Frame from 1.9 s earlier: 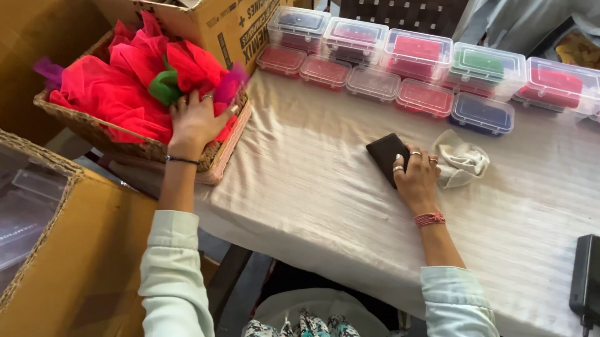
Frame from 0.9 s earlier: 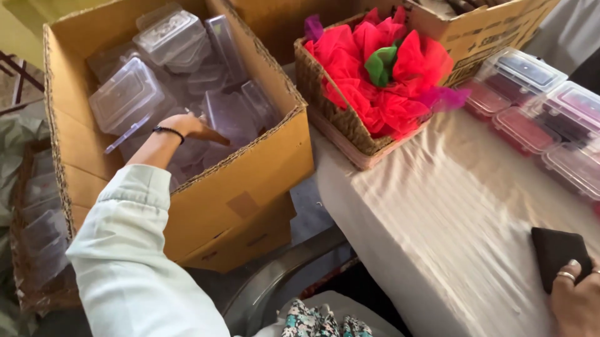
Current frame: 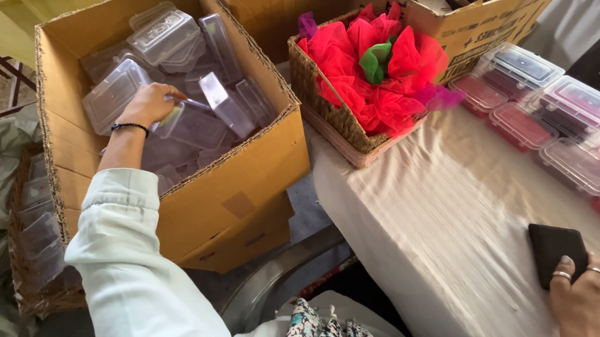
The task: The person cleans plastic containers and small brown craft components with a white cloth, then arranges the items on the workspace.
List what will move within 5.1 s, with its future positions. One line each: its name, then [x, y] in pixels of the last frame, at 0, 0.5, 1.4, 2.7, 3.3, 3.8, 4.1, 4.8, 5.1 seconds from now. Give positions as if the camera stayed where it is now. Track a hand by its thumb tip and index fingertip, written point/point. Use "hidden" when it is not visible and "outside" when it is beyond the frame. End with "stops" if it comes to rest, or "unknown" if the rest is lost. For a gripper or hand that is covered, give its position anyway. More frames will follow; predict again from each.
clear plastic container with hinged lid: [199, 120] [194, 116] [570, 206] [558, 232] [558, 231] [565, 223] [556, 227] [571, 255] [560, 249]
white cloth: outside outside outside [524, 232] [532, 237] [541, 245] [556, 243] [560, 232] outside
left hand: [173, 103]/[183, 97] [163, 104]/[155, 95] [546, 181]/[553, 180] [516, 212]/[530, 222] [521, 208]/[524, 222] [523, 208]/[543, 219] [523, 214]/[534, 225] [536, 234]/[547, 243] [540, 233]/[557, 240]
right hand: [567, 262]/[588, 259] [562, 258]/[586, 260] [537, 261]/[561, 260] [524, 246]/[525, 236] [528, 250]/[532, 237] [540, 263]/[543, 248] [561, 261]/[563, 245] [558, 266]/[563, 243] [589, 275]/[595, 257]

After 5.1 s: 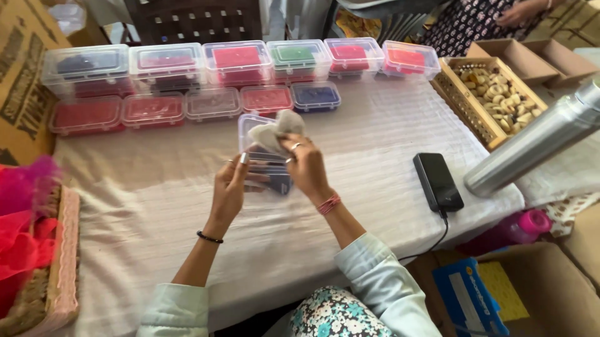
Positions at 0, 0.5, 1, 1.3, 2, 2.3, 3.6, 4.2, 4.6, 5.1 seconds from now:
clear plastic container with hinged lid: [264, 154] [236, 133] [256, 155] [247, 160] [234, 145] [241, 139] [234, 137] [231, 139] [241, 134] [238, 131]
white cloth: [277, 132] [241, 145] [262, 169] [280, 165] [255, 137] [230, 165] [238, 162] [251, 153] [243, 170] [253, 169]
left hand: [246, 160]/[258, 150] [209, 158]/[221, 145] [202, 153]/[207, 135] [213, 155]/[229, 153] [209, 154]/[227, 153] [202, 158]/[223, 148] [197, 151]/[225, 139] [211, 153]/[238, 149] [214, 158]/[234, 150] [213, 156]/[234, 147]
right hand: [288, 153]/[279, 142] [264, 168]/[254, 151] [269, 173]/[263, 171] [284, 156]/[284, 173] [252, 168]/[243, 146] [236, 187]/[223, 166] [243, 182]/[238, 149] [251, 168]/[253, 132] [242, 178]/[235, 148] [240, 171]/[234, 142]

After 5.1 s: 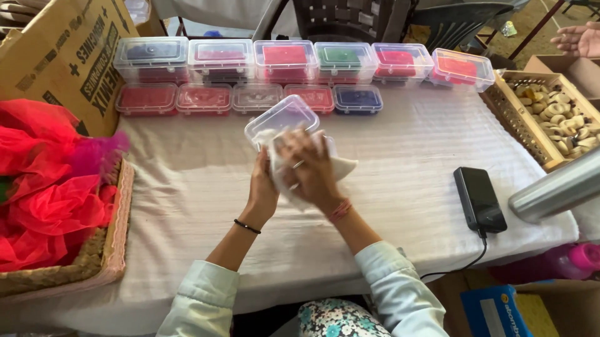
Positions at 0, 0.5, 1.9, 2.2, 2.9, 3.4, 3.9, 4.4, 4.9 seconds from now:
clear plastic container with hinged lid: [284, 129] [273, 132] [293, 155] [292, 151] [325, 119] [280, 136] [278, 138] [279, 135] [283, 136]
white cloth: [295, 167] [291, 142] [318, 165] [324, 159] [310, 165] [291, 169] [295, 161] [279, 150] [300, 150]
left hand: [259, 150]/[278, 144] [253, 151]/[275, 144] [282, 154]/[296, 145] [264, 146]/[286, 136] [276, 152]/[277, 129] [264, 148]/[278, 132] [271, 153]/[275, 132] [252, 145]/[267, 135] [256, 142]/[283, 139]
right hand: [283, 167]/[280, 139] [277, 171]/[274, 154] [321, 138]/[319, 123] [345, 128]/[330, 131] [314, 154]/[317, 162] [299, 174]/[304, 170] [308, 170]/[318, 166] [297, 177]/[284, 157] [304, 167]/[299, 157]

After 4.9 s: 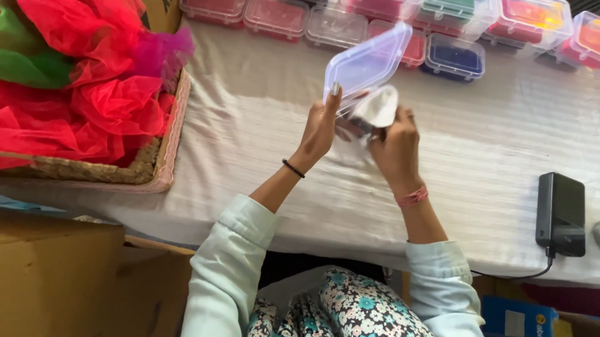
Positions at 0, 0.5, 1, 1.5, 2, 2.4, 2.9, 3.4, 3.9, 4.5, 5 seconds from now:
clear plastic container with hinged lid: [364, 86] [381, 105] [378, 106] [376, 103] [363, 102] [361, 104] [343, 93] [358, 77] [356, 100] [315, 67] [318, 99]
white cloth: [377, 108] [390, 88] [409, 78] [404, 83] [403, 79] [435, 85] [443, 110] [506, 80] [446, 70] [491, 86] [519, 148]
dark brown rectangular pad: [393, 128] [393, 128] [393, 128] [393, 128] [393, 128] [393, 128] [393, 128] [393, 128] [393, 128] [393, 128] [380, 120]
left hand: [333, 86]/[360, 90] [352, 102]/[365, 121] [351, 103]/[368, 112] [350, 105]/[366, 119] [341, 103]/[362, 120] [335, 98]/[365, 116] [309, 84]/[347, 91] [326, 96]/[315, 71] [337, 103]/[364, 107] [300, 76]/[317, 73] [338, 131]/[322, 88]
right hand: [375, 128]/[372, 115] [362, 140]/[363, 134] [382, 129]/[377, 111] [377, 125]/[368, 98] [370, 125]/[372, 93] [398, 115]/[391, 89] [397, 103]/[382, 112] [394, 111]/[410, 93] [381, 119]/[392, 83] [451, 105]/[454, 81] [373, 119]/[388, 109]

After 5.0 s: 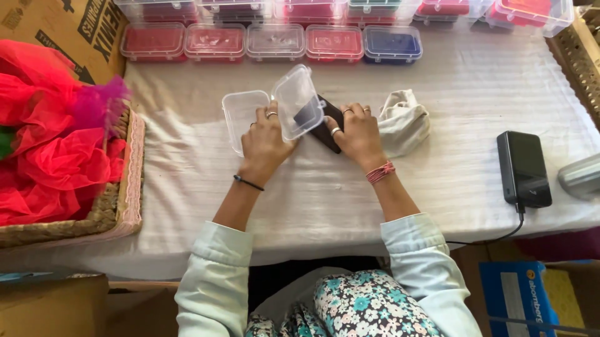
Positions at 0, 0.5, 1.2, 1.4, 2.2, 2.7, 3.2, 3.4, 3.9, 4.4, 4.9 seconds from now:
clear plastic container with hinged lid: [270, 112] [268, 118] [311, 118] [323, 127] [320, 128] [322, 131] [320, 146] [322, 148] [316, 133] stops
dark brown rectangular pad: [323, 122] [325, 130] [391, 78] [330, 115] [313, 146] [321, 148] [321, 148] [322, 147] [315, 134] stops
left hand: [296, 138]/[271, 101] [255, 101]/[233, 81] [279, 119]/[270, 116] [289, 123]/[282, 120] [295, 118]/[286, 125] [304, 120]/[285, 107] [310, 133]/[311, 115] [314, 172]/[317, 121] [312, 157]/[308, 106] stops
right hand: [327, 120]/[341, 108] [326, 124]/[329, 116] [392, 83]/[396, 69] [339, 117]/[340, 95] [316, 148]/[311, 124] [357, 95]/[368, 76] [337, 120]/[332, 121] [328, 147]/[323, 127] [329, 160]/[321, 111] [329, 160]/[317, 118] [326, 158]/[317, 118]

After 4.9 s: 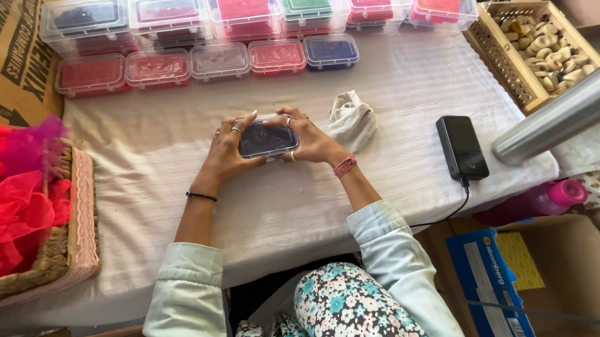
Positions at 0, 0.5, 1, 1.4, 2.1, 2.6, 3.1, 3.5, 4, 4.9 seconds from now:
clear plastic container with hinged lid: [268, 139] [267, 137] [266, 138] [265, 137] [403, 63] [388, 54] [382, 44] [383, 46] [397, 57] [121, 45]
dark brown rectangular pad: [268, 139] [267, 138] [266, 139] [265, 138] [405, 63] [387, 55] [382, 45] [383, 47] [397, 58] [121, 44]
left hand: [264, 162]/[254, 113] [265, 162]/[254, 112] [263, 161]/[252, 112] [263, 161]/[249, 111] [274, 148]/[249, 114] [274, 150]/[253, 118] [275, 151]/[257, 120] [274, 151]/[258, 121] [278, 154]/[261, 124] [278, 148]/[260, 121]
right hand: [282, 162]/[266, 123] [281, 161]/[265, 123] [279, 160]/[263, 123] [279, 161]/[263, 123] [404, 90]/[413, 56] [403, 69]/[389, 42] [395, 62]/[382, 34] [395, 66]/[383, 35] [403, 79]/[405, 57] [145, 58]/[133, 51]

